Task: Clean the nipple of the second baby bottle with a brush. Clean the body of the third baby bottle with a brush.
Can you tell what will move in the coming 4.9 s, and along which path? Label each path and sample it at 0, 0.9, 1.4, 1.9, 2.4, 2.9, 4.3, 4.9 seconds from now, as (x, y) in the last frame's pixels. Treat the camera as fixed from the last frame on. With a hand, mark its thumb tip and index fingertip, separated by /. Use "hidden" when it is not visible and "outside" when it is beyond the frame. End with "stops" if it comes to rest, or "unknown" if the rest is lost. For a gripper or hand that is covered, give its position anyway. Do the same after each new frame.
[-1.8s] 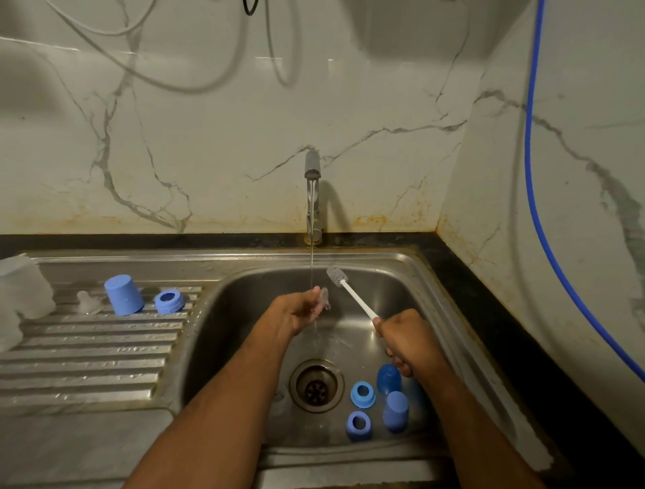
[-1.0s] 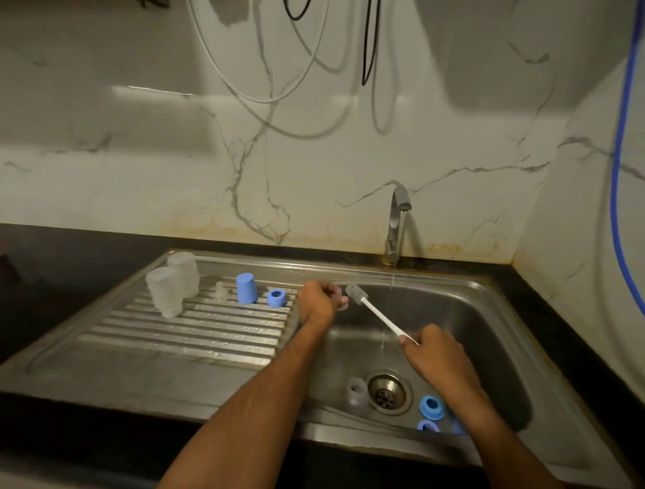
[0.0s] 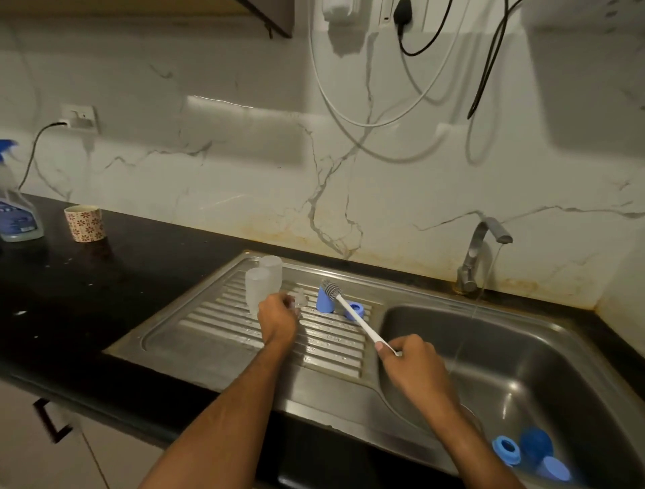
white bottle brush with grey bristles: (360, 320) (355, 319) (417, 328) (526, 348) (531, 364) (529, 363) (508, 354) (492, 356)
clear baby bottle nipple: (295, 307) (292, 304) (281, 308) stops
small clear baby bottle with blue print: (436, 419) (436, 419) (436, 419) hidden hidden hidden (442, 332) (435, 317)
left hand: (295, 308)/(295, 303) (298, 302)/(289, 294) (345, 306)/(339, 290) (453, 384)/(442, 363) (445, 441)/(442, 406) (441, 425)/(445, 401) (448, 329)/(442, 328) (438, 307)/(434, 311)
right hand: (378, 340)/(380, 355) (377, 341)/(379, 358) (440, 352)/(443, 369) (552, 379)/(569, 416) (559, 394)/(570, 423) (556, 395)/(565, 425) (534, 381)/(548, 410) (523, 382)/(541, 409)

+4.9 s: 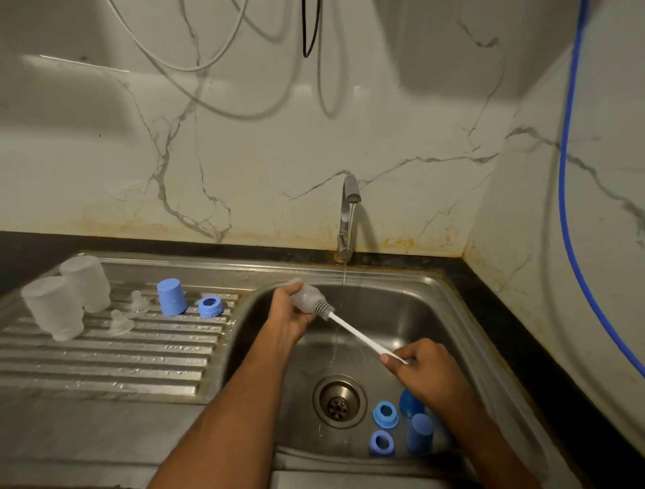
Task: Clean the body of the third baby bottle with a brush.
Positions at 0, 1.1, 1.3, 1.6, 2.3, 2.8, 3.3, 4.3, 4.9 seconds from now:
white bottle brush with grey bristles: (355, 332) (343, 316) (346, 308) (344, 322) (339, 316) (353, 318) (373, 318) (349, 312) (347, 311)
left hand: (307, 286)/(308, 289) (315, 278)/(301, 280) (318, 277)/(302, 279) (319, 279)/(308, 278) (311, 278)/(302, 279) (302, 276)/(285, 278) (303, 276)/(285, 284) (320, 280)/(310, 283) (321, 277)/(307, 279)
right hand: (384, 353)/(401, 379) (365, 329)/(374, 347) (369, 324)/(375, 339) (363, 333)/(372, 353) (362, 331)/(368, 352) (390, 332)/(392, 347) (407, 332)/(417, 357) (369, 327)/(374, 344) (364, 327)/(368, 344)

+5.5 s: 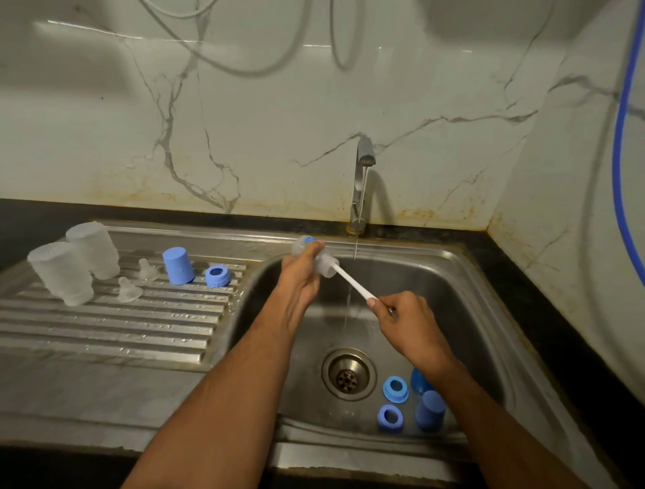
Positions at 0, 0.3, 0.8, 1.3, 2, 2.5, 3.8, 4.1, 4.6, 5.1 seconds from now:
white bottle brush with grey bristles: (352, 282) (342, 287) (349, 288) (352, 290) (352, 288) (354, 289) (356, 293) (356, 289) (351, 289) (365, 286)
small clear baby bottle with blue print: (315, 256) (304, 255) (301, 253) (294, 259) (301, 258) (294, 255) (298, 261) (299, 257) (308, 259) (313, 259)
left hand: (325, 245)/(312, 249) (312, 244)/(306, 245) (315, 242)/(303, 245) (304, 238)/(293, 246) (305, 242)/(301, 247) (308, 242)/(292, 250) (301, 246)/(291, 250) (303, 241)/(293, 250) (316, 247)/(306, 255) (314, 247)/(309, 253)
right hand: (371, 296)/(373, 318) (370, 307)/(371, 327) (381, 307)/(387, 329) (385, 306)/(388, 323) (385, 305)/(387, 321) (388, 306)/(389, 321) (391, 306)/(392, 321) (391, 302)/(393, 318) (384, 307)/(385, 323) (401, 303)/(402, 318)

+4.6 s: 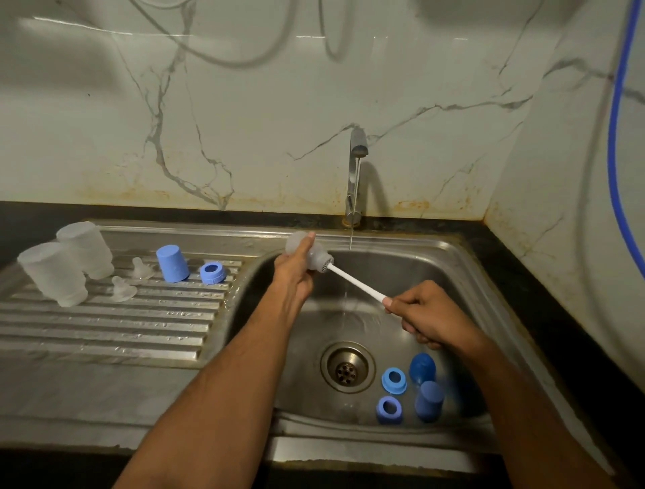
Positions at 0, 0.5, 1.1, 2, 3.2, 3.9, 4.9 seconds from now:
white bottle brush with grey bristles: (353, 281) (367, 278) (378, 280) (370, 271) (373, 278) (371, 279) (368, 275)
small clear baby bottle with blue print: (308, 252) (313, 252) (316, 260) (329, 272) (321, 275) (321, 271) (340, 274)
left hand: (316, 239)/(307, 248) (314, 240)/(309, 247) (320, 248)/(302, 260) (341, 280)/(318, 262) (336, 278)/(312, 269) (337, 275)/(319, 270) (346, 285)/(336, 273)
right hand: (386, 298)/(387, 315) (403, 294)/(405, 309) (408, 296)/(415, 320) (393, 290)/(398, 304) (401, 298)/(409, 317) (394, 296)/(401, 310) (389, 290)/(396, 304)

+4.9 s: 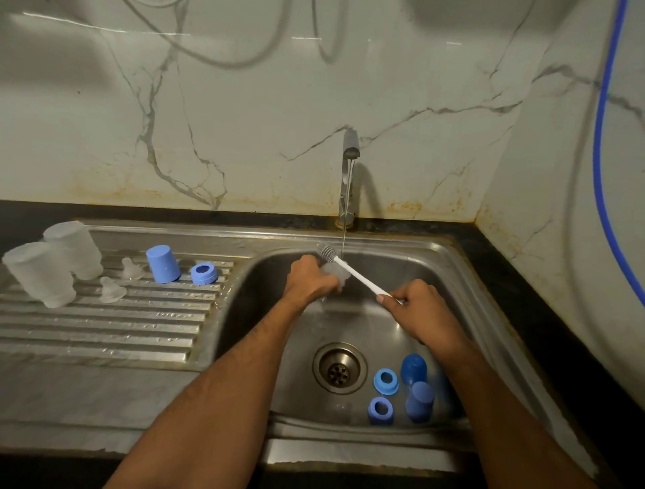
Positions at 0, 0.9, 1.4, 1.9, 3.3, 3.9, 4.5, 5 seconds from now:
white bottle brush with grey bristles: (359, 276) (351, 276) (361, 269) (373, 277) (341, 280) (333, 271) (336, 267) (338, 265)
small clear baby bottle with blue print: (332, 275) (316, 265) (329, 266) (312, 276) (303, 264) (311, 264) (307, 260) (312, 256)
left hand: (337, 287)/(328, 274) (329, 287)/(310, 259) (345, 290)/(322, 253) (318, 262)/(310, 268) (290, 244)/(299, 247) (293, 254)/(306, 253) (291, 234)/(307, 240) (298, 244)/(306, 241)
right hand: (379, 292)/(386, 306) (375, 294)/(384, 311) (381, 287)/(386, 300) (401, 297)/(404, 312) (366, 300)/(369, 321) (356, 293)/(360, 316) (356, 288)/(361, 314) (358, 287)/(363, 313)

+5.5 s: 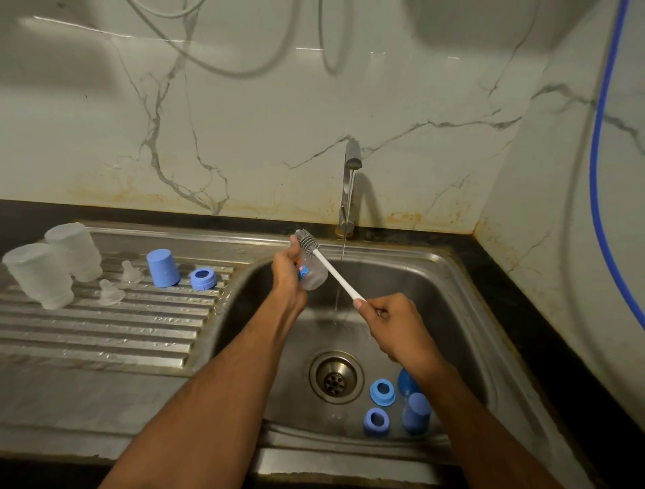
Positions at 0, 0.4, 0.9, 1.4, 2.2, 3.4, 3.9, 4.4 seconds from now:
white bottle brush with grey bristles: (337, 275) (369, 287) (346, 285) (337, 285) (377, 287) (338, 290) (341, 288) (343, 285)
small clear baby bottle with blue print: (309, 268) (291, 271) (317, 275) (304, 269) (291, 270) (295, 266) (297, 264) (293, 259)
left hand: (297, 244)/(309, 245) (282, 247)/(290, 257) (307, 245)/(316, 258) (296, 245)/(306, 251) (276, 254)/(277, 259) (296, 250)/(296, 252) (292, 256)/(294, 252) (281, 255)/(283, 250)
right hand: (357, 298)/(359, 322) (394, 309)/(399, 331) (365, 305)/(368, 328) (359, 306)/(361, 328) (398, 306)/(406, 329) (362, 312)/(367, 337) (366, 312)/(368, 333) (366, 308)/(367, 330)

